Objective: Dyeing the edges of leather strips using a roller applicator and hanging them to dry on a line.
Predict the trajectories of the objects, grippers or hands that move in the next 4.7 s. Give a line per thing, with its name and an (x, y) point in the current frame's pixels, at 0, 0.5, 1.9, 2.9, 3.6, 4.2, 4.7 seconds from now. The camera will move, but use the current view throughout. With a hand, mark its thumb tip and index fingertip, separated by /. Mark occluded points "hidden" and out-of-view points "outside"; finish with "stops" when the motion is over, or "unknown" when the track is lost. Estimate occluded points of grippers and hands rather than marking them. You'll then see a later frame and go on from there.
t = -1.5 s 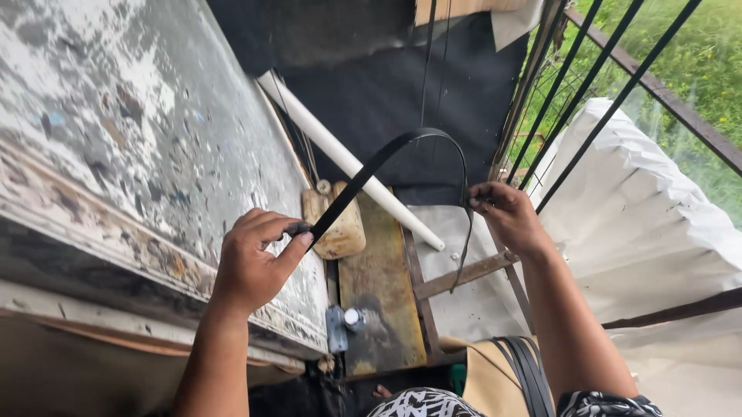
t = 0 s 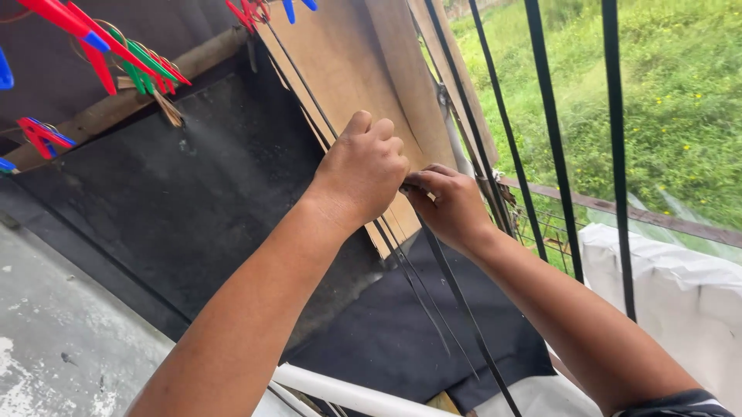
long black leather strip: (457, 292) (432, 199) (427, 181) (400, 178) (405, 188) (416, 203) (416, 218)
blue plastic clothespin: (297, 7) outside outside outside (277, 3) outside hidden
left hand: (392, 167)/(381, 176) outside outside outside outside (240, 4)/outside (245, 64)/(260, 12)
right hand: (411, 188)/(405, 182) (382, 78)/(378, 63) (351, 35)/(332, 28) (385, 93)/(360, 116) (410, 137)/(381, 181) (427, 146)/(391, 192) (429, 164)/(394, 209)

